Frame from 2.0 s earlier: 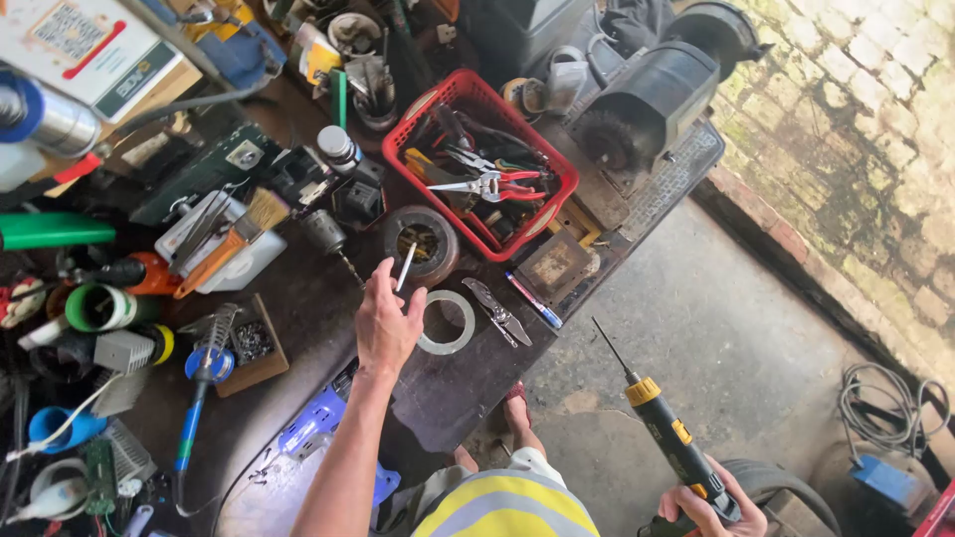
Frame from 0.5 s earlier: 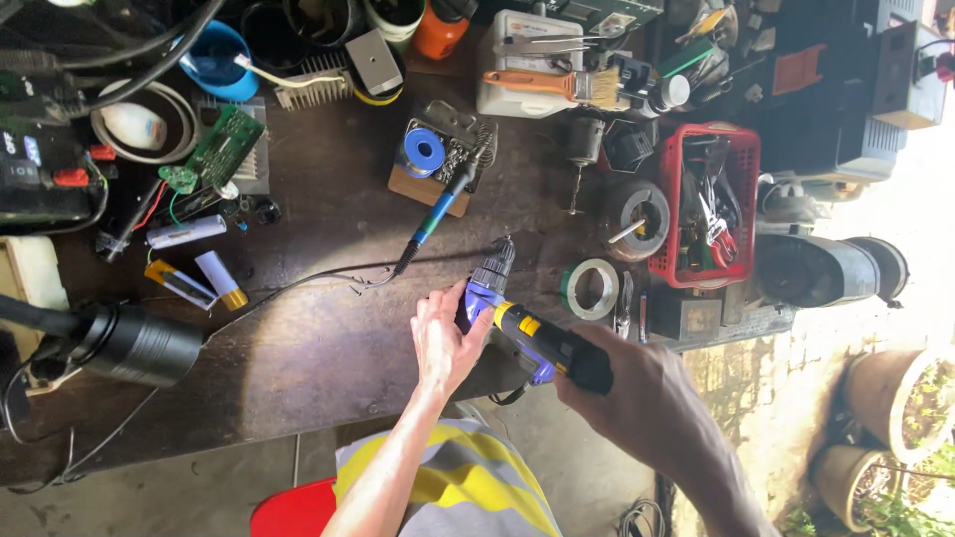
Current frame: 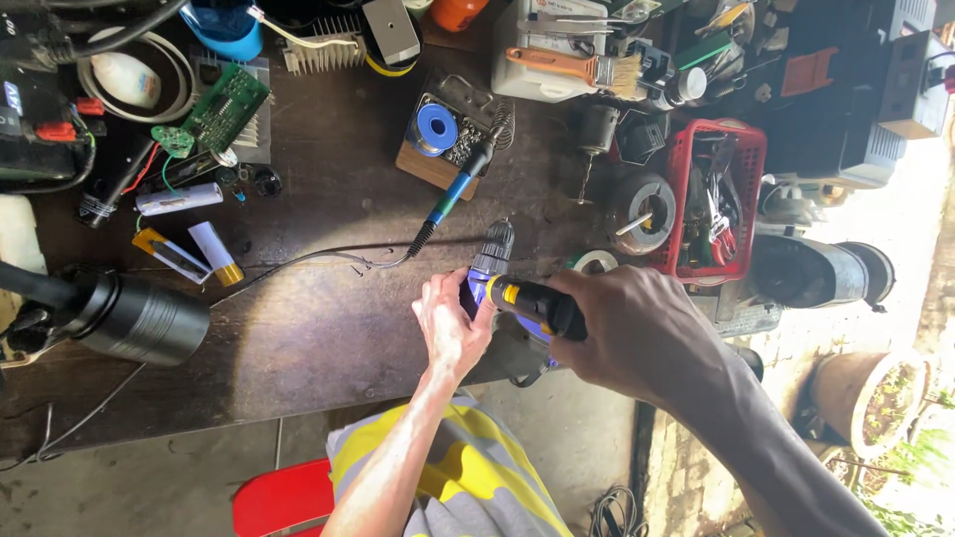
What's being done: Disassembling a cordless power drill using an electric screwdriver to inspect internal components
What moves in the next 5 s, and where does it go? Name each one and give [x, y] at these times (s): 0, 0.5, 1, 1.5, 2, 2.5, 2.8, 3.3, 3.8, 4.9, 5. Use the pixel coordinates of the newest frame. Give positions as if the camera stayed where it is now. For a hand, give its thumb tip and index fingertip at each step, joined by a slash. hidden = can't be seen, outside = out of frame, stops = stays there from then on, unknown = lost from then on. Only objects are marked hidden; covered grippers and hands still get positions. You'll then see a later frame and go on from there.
black and yellow electric screwdriver: [533, 303] [531, 301] [533, 301] [535, 306] [536, 312] [539, 318] [540, 318] [543, 319] [601, 395] [548, 419] [544, 420]
purple cordless drill: [485, 286] [492, 287] [491, 288] [492, 287] [495, 289] [504, 289] [507, 299] [507, 299] [507, 299] [495, 310] [493, 311]
left hand: [491, 294]/[466, 271] [505, 309]/[473, 273] [505, 305]/[473, 279] [503, 308]/[473, 278] [507, 302]/[480, 282] [499, 300]/[480, 280] [485, 305]/[483, 283] [489, 296]/[489, 289] [398, 277]/[409, 257] [479, 344]/[462, 334] [479, 343]/[462, 336]
right hand: [562, 344]/[549, 297] [551, 339]/[569, 310] [557, 335]/[568, 307] [558, 343]/[572, 315] [564, 348]/[576, 321] [565, 352]/[578, 323] [557, 348]/[575, 321] [568, 360]/[577, 324] [622, 449]/[613, 385] [567, 463]/[568, 411] [568, 470]/[563, 412]

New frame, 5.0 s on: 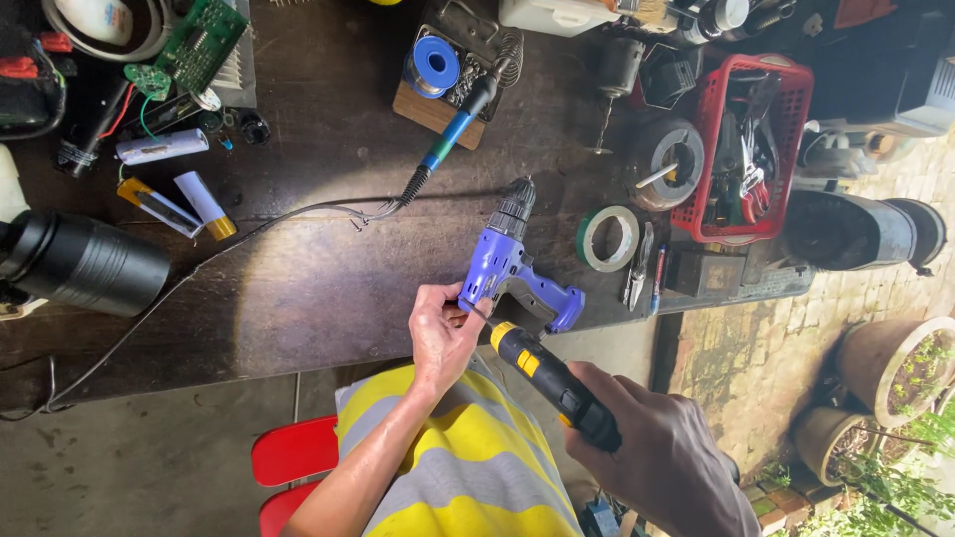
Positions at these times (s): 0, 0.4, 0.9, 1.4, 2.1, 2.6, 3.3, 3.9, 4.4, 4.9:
black and yellow electric screwdriver: [549, 380] [519, 361] [514, 362] [515, 361] [514, 361] [543, 355] [583, 377] [589, 386] [643, 410] [624, 373]
purple cordless drill: [497, 265] [497, 264] [495, 263] [497, 262] [492, 263] [485, 251] [489, 270] [473, 267] [482, 261] [485, 274]
left hand: [484, 301]/[468, 294] [485, 300]/[469, 293] [487, 298]/[469, 294] [488, 300]/[470, 298] [478, 304]/[461, 294] [495, 310]/[473, 295] [477, 288]/[507, 264] [508, 321]/[530, 303] [502, 291]/[515, 299] [405, 243]/[399, 233]
right hand: [573, 432]/[570, 372] [562, 415]/[539, 350] [537, 433]/[542, 361] [534, 420]/[546, 356] [535, 418]/[540, 351] [561, 418]/[577, 360] [594, 435]/[605, 365] [606, 447]/[613, 383] [650, 458]/[670, 402] [633, 418]/[641, 372]

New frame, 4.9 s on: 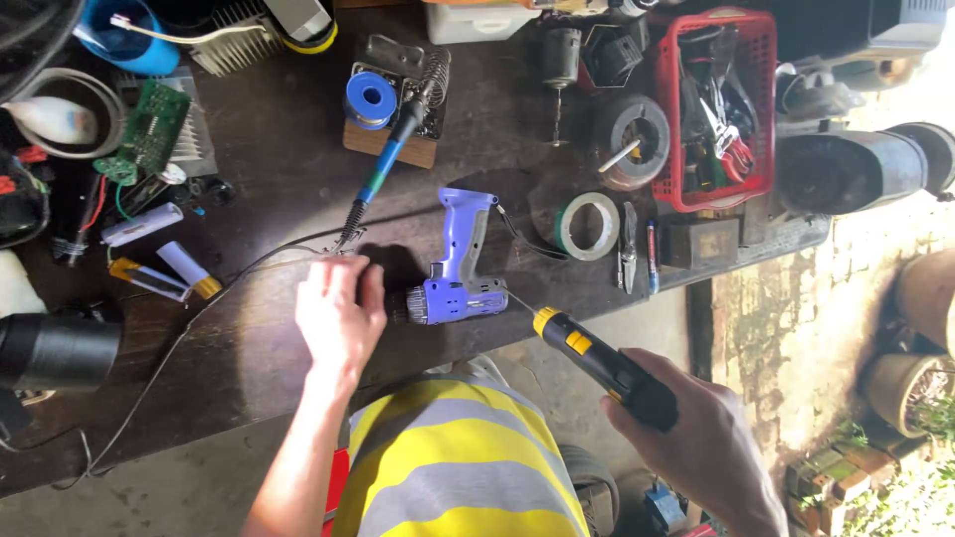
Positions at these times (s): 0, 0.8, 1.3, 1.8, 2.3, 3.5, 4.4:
black and yellow electric screwdriver: [600, 362] [576, 355] [557, 328] [566, 328] [576, 326] [562, 332] [565, 335]
purple cordless drill: [457, 286] [459, 283] [453, 285] [459, 286] [450, 267] [454, 278] [453, 279]
left hand: [374, 271]/[365, 263] [481, 316]/[435, 257] [481, 315]/[433, 258] [481, 322]/[428, 263] [505, 307]/[492, 274] [504, 300]/[492, 282] [490, 292]/[492, 285]
right hand: [612, 407]/[619, 359] [598, 409]/[597, 344] [577, 374]/[582, 331] [592, 382]/[593, 312] [594, 365]/[598, 314] [587, 382]/[590, 336] [593, 387]/[591, 338]

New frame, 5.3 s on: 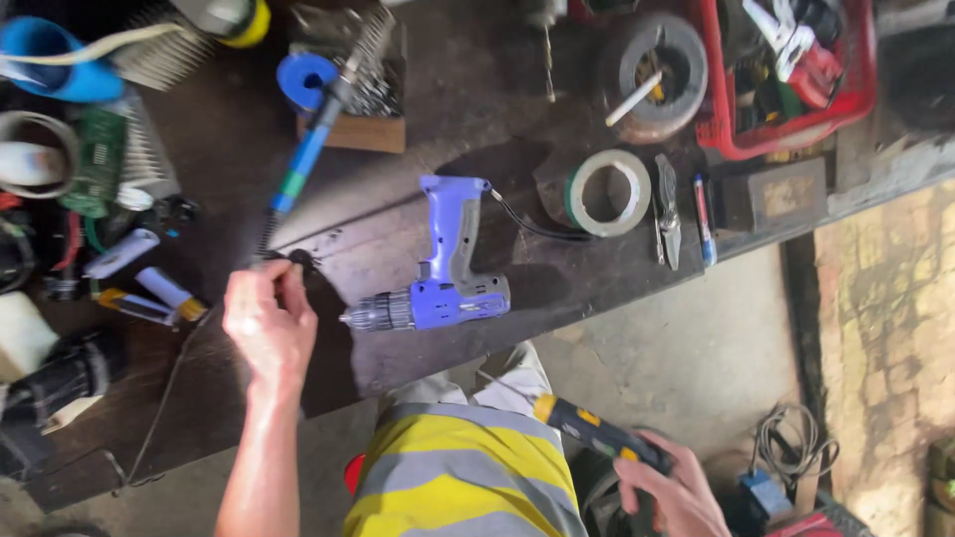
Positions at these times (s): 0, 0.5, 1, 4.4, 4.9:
black and yellow electric screwdriver: [597, 433] [517, 381] [436, 355] hidden hidden
purple cordless drill: [446, 291] [446, 291] [446, 291] [385, 320] [383, 322]
right hand: [613, 457]/[608, 454] [513, 364]/[509, 361] [405, 377]/[398, 356] [484, 461]/[505, 420] [438, 420]/[466, 385]

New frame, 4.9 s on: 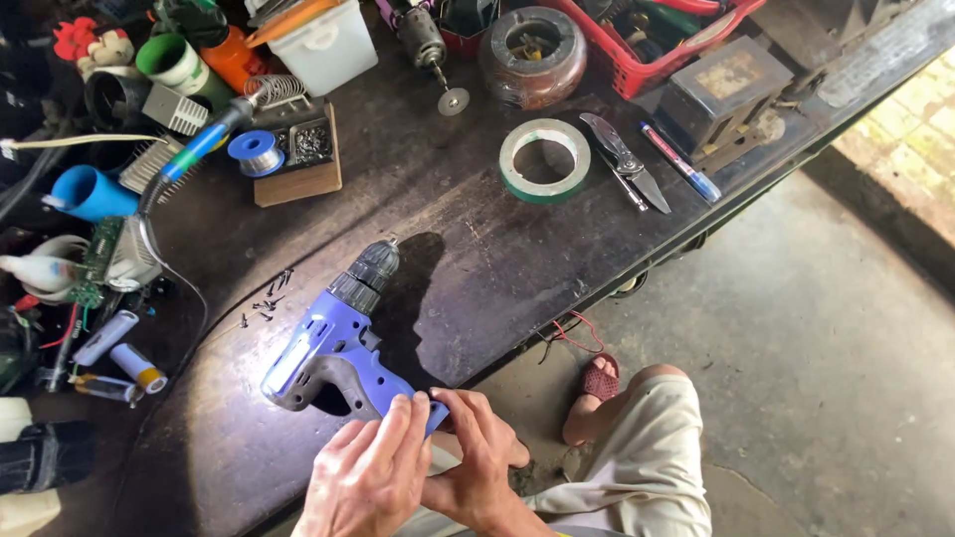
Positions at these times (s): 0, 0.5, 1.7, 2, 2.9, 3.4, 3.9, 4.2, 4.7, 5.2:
purple cordless drill: [337, 343] [332, 350] [331, 355] [326, 354] [347, 357] [347, 357] [347, 357] [343, 356] [350, 359] [372, 355]
purple drill casing half: hidden hidden hidden hidden [303, 268] [410, 200] [431, 216] stops
left hand: [428, 436]/[419, 393] [427, 431]/[420, 397] [447, 449]/[431, 418] [442, 440]/[424, 423] [503, 349]/[497, 305] [508, 300]/[521, 257] [390, 458]/[346, 423] [377, 440]/[334, 417] [360, 442]/[337, 417] [399, 449]/[401, 429]
right hand: [408, 454]/[438, 394] [413, 451]/[442, 390] [451, 447]/[437, 410] [433, 446]/[433, 406] [384, 507]/[422, 423] [474, 425]/[482, 399] [389, 351]/[386, 354] [365, 363]/[380, 373] [367, 366]/[389, 383] [363, 356]/[377, 382]

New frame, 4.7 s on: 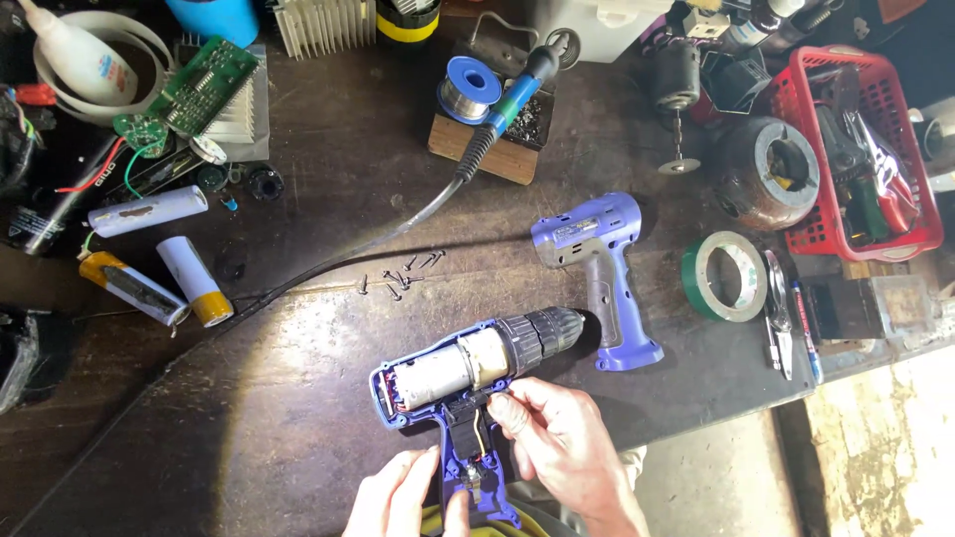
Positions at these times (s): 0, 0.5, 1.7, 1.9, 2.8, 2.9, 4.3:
purple cordless drill: [466, 379] [470, 374] [467, 367] [468, 368] [476, 361] [479, 362] [498, 363]
black trigger switch with wires: [469, 427] [469, 427] [469, 427] [469, 427] [478, 413] [477, 416] [377, 432]
left hand: [455, 485]/[437, 446] [458, 486]/[451, 455] [441, 466]/[433, 435] [438, 462]/[431, 434] [468, 467]/[471, 454] [464, 466]/[470, 458] [393, 454]/[381, 393]
right hand: [494, 404]/[514, 435] [500, 394]/[504, 429] [509, 389]/[496, 414] [509, 387]/[500, 415] [505, 393]/[501, 414] [506, 394]/[500, 413] [525, 444]/[525, 426]

